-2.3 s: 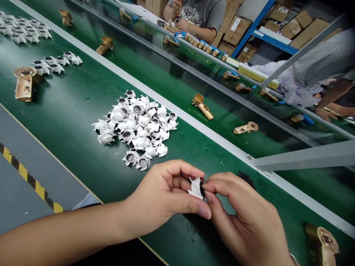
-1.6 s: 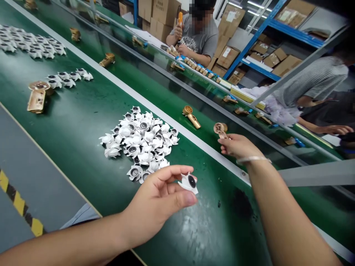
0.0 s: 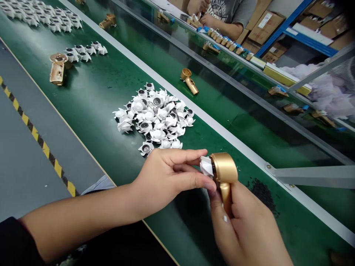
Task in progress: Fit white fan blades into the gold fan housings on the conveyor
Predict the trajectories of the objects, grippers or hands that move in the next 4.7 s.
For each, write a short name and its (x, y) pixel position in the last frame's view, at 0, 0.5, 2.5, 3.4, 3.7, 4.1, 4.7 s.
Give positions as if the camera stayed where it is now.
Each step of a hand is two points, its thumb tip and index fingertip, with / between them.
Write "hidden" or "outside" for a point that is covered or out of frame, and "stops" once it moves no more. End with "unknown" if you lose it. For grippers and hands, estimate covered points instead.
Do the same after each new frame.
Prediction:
gold fan housing: (224, 176) (227, 176) (219, 105) stops
gold fan housing: (58, 68) (58, 68) (58, 68) (58, 68) (58, 68) (58, 68) (46, 61)
white fan blade: hidden hidden (134, 142) (153, 170) (154, 166) (119, 136) outside
left hand: (215, 182)/(212, 155) (214, 187)/(215, 156) (134, 154)/(133, 148) (160, 191)/(161, 148) (159, 187)/(159, 155) (120, 144)/(123, 125) outside
right hand: (211, 193)/(212, 196) (212, 191)/(211, 197) (243, 195)/(235, 192) (168, 167)/(166, 177) (169, 164)/(165, 171) (146, 159)/(117, 135) (20, 62)/(40, 64)

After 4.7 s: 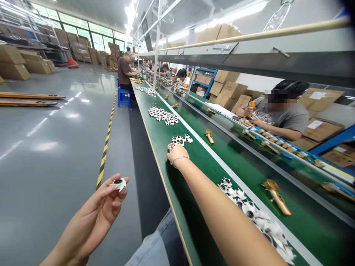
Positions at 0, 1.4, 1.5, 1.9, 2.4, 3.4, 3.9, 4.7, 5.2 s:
gold fan housing: (171, 148) outside outside outside outside (317, 202) stops
white fan blade: (119, 184) outside outside outside (354, 235) hidden hidden hidden hidden
pile of white fan blades: (256, 218) (256, 218) (256, 218) (256, 218) (256, 218) outside outside stops
left hand: (117, 189)/(120, 176) outside outside outside (241, 249)/(230, 188) outside outside unknown
right hand: (166, 152)/(170, 151) outside outside outside (347, 261)/(350, 245) outside/(315, 258) outside unknown

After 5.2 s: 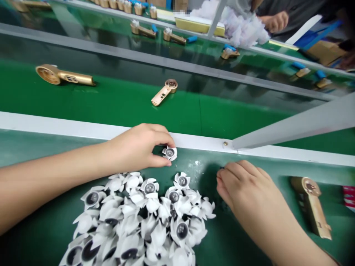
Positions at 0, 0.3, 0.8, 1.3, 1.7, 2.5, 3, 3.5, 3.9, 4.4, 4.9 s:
gold fan housing: (164, 92) (164, 92) (164, 92) (145, 95) (194, 129) (198, 142) (181, 148) (171, 95) stops
white fan blade: (170, 153) (179, 157) (185, 158) (184, 138) (170, 105) (177, 137) (169, 139) hidden hidden hidden (155, 103)
white fan blade: hidden hidden hidden hidden hidden hidden hidden (120, 168) (162, 155) stops
left hand: (170, 162)/(173, 151) (172, 166)/(177, 160) (180, 173)/(175, 161) (167, 156)/(180, 127) (156, 114)/(168, 83) (168, 149)/(167, 136) (170, 152)/(172, 123) (117, 168)/(126, 152) (161, 166)/(166, 148) (163, 164)/(167, 155) (162, 165)/(164, 156)
right hand: (219, 177)/(221, 183) (192, 160)/(188, 165) (189, 163)/(181, 163) (141, 90)/(130, 73) (172, 127)/(175, 90) (176, 155)/(175, 119) (167, 166)/(165, 121) (203, 107)/(207, 109) (223, 176)/(218, 174) (177, 159)/(174, 164) (167, 161)/(168, 161)

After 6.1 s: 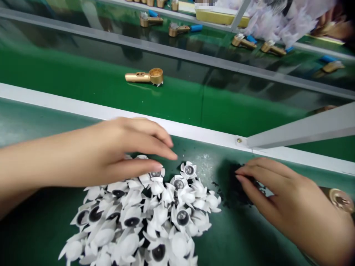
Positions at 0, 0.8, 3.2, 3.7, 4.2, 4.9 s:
white fan blade: hidden (192, 155) (130, 148) (168, 149) (170, 146) (170, 146)
left hand: (169, 164)/(185, 166) (188, 159)/(193, 155) (133, 156)/(138, 150) (175, 162)/(182, 157) (168, 152)/(182, 131) (169, 155)/(174, 142)
right hand: (242, 179)/(238, 176) (221, 174)/(222, 180) unknown

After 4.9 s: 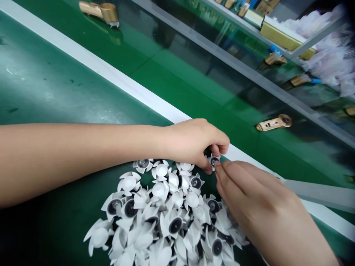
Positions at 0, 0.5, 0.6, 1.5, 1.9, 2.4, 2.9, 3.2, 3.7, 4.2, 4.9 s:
gold fan housing: (274, 123) (258, 118) (266, 115) (249, 139) (250, 140) (251, 140) (253, 139) (271, 138) (275, 126) (176, 55) (176, 55)
white fan blade: (214, 161) (216, 156) (223, 149) (232, 125) (230, 127) (230, 129) (229, 126) (241, 131) hidden hidden hidden
left hand: (208, 169)/(221, 158) (212, 162)/(221, 156) (219, 159)/(225, 146) (246, 144)/(228, 120) (247, 147)/(227, 124) (248, 151)/(229, 128) (249, 143)/(227, 120) (245, 142)/(243, 116) (205, 160)/(179, 145) (199, 166)/(176, 151) (267, 218)/(247, 178)
right hand: (223, 186)/(221, 190) (272, 99)/(272, 106) (259, 101)/(261, 103) (250, 156)/(251, 148) (244, 156)/(247, 152) (241, 157)/(241, 155) (247, 161)/(243, 156) (247, 166)/(251, 157) (261, 135)/(271, 132) (262, 231)/(249, 221) (281, 197)/(274, 198)

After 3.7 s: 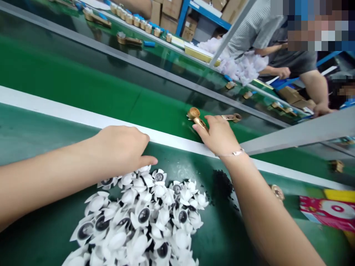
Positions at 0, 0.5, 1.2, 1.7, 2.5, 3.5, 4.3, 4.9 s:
gold fan housing: (197, 119) (106, 92) stops
gold fan housing: (232, 117) (232, 117) (232, 117) (232, 117) (196, 106) (191, 155) (185, 121) (185, 121)
white fan blade: hidden hidden (179, 160) (187, 162) (186, 145) (185, 146) (195, 116) (195, 116)
white fan blade: hidden hidden hidden hidden hidden hidden (159, 177) (168, 157)
left hand: (160, 158)/(137, 153) (154, 164)/(134, 159) (188, 178)/(180, 159) (190, 177)/(186, 157) (176, 148)/(179, 135) (181, 163)/(187, 140) (160, 172)/(171, 169) (170, 161)/(172, 151)
right hand: (197, 127)/(203, 123) (212, 191)/(205, 189) (198, 162)/(195, 165) (194, 165)/(191, 165) (194, 102)/(198, 99) (192, 164)/(193, 130) (199, 124)/(204, 115) (210, 191)/(204, 191)

